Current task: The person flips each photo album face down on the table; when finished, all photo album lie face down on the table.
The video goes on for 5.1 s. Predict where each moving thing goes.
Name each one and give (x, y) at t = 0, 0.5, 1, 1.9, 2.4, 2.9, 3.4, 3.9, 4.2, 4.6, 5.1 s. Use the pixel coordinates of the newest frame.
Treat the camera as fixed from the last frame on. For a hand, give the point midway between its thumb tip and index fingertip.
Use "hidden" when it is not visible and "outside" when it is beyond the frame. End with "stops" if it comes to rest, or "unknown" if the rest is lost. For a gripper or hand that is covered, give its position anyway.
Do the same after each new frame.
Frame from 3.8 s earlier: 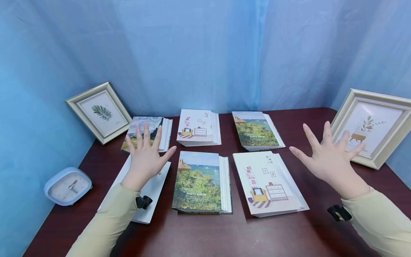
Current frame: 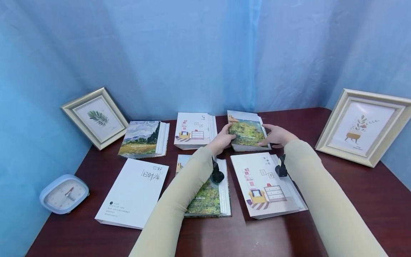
green coastal landscape photo album: (248, 131) (247, 130) (244, 129) (234, 127) (236, 126) (240, 124) (243, 123) (246, 123) (249, 123) (250, 122) (255, 124)
left hand: (237, 128) (235, 126) (232, 124) (227, 117) (233, 115) (240, 116) (245, 118) (246, 120) (248, 120) (249, 120) (256, 122)
right hand: (263, 134) (260, 134) (256, 135) (245, 134) (246, 123) (248, 115) (250, 112) (254, 114) (256, 114) (258, 114) (264, 113)

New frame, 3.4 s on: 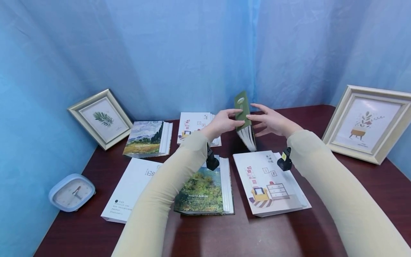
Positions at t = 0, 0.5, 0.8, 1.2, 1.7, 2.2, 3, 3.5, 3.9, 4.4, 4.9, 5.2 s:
green coastal landscape photo album: (245, 121) (248, 121) (251, 121) (252, 121) (257, 122) (257, 122) (256, 124) (255, 126) (255, 127) stops
left hand: (247, 117) (248, 119) (250, 119) (252, 119) (258, 120) (255, 119) (259, 126) (258, 131) (253, 136) (252, 139) unknown
right hand: (252, 111) (256, 113) (258, 113) (260, 113) (266, 112) (267, 111) (268, 115) (270, 118) (272, 123) (275, 125) stops

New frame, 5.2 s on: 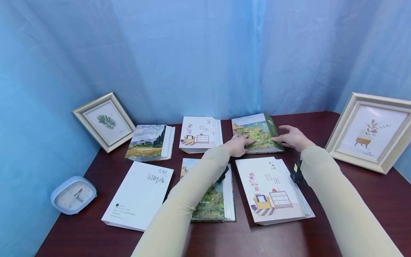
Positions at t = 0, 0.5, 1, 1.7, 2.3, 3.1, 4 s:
left hand: (255, 144) (256, 145) (253, 141) (237, 131) (213, 130) (194, 129) (187, 133)
right hand: (279, 133) (279, 132) (276, 129) (267, 124) (250, 123) (233, 127) (216, 139)

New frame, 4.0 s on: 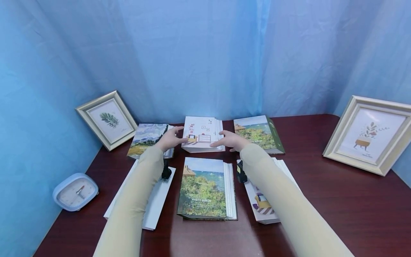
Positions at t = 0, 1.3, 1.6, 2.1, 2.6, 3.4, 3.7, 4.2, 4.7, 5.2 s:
white photo album with room illustration and pink spine: (203, 134) (203, 134) (202, 134) (201, 134) (201, 131) (199, 130) (199, 129) (201, 128) (203, 126) (208, 124)
left hand: (189, 133) (195, 136) (193, 135) (191, 136) (193, 132) (191, 128) (192, 126) (194, 124) (199, 121) (205, 122)
right hand: (218, 139) (221, 138) (220, 139) (218, 139) (216, 139) (213, 140) (212, 139) (209, 137) (213, 127) (212, 116)

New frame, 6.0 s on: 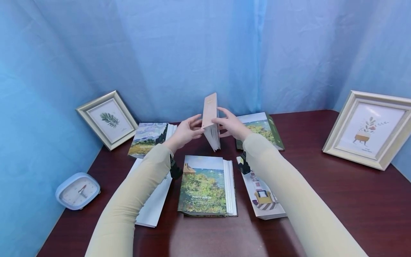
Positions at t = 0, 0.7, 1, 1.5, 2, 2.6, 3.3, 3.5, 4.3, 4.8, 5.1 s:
white photo album with room illustration and pink spine: (211, 122) (216, 122) (214, 122) (212, 123) (208, 125) (205, 127) (204, 128) (203, 129) stops
left hand: (207, 122) (214, 122) (213, 121) (210, 122) (208, 124) (210, 129) (213, 135) (214, 136) (216, 139) (217, 141) (218, 142)
right hand: (218, 113) (225, 115) (224, 116) (221, 117) (219, 120) (220, 125) (222, 130) (223, 132) stops

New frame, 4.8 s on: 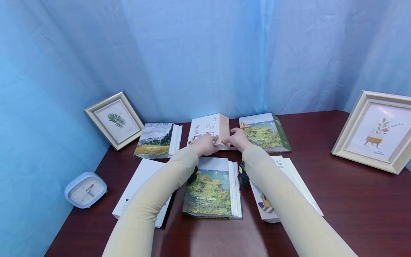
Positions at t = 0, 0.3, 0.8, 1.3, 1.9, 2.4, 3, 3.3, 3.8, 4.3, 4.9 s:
left hand: (222, 142) (223, 143) (221, 142) (213, 138) (195, 137) (173, 138) (156, 139) (152, 141) (154, 143) (158, 142) (156, 145)
right hand: (230, 135) (231, 134) (230, 134) (227, 133) (214, 132) (200, 136) (193, 140) (187, 139) (181, 141) (178, 144) (180, 145)

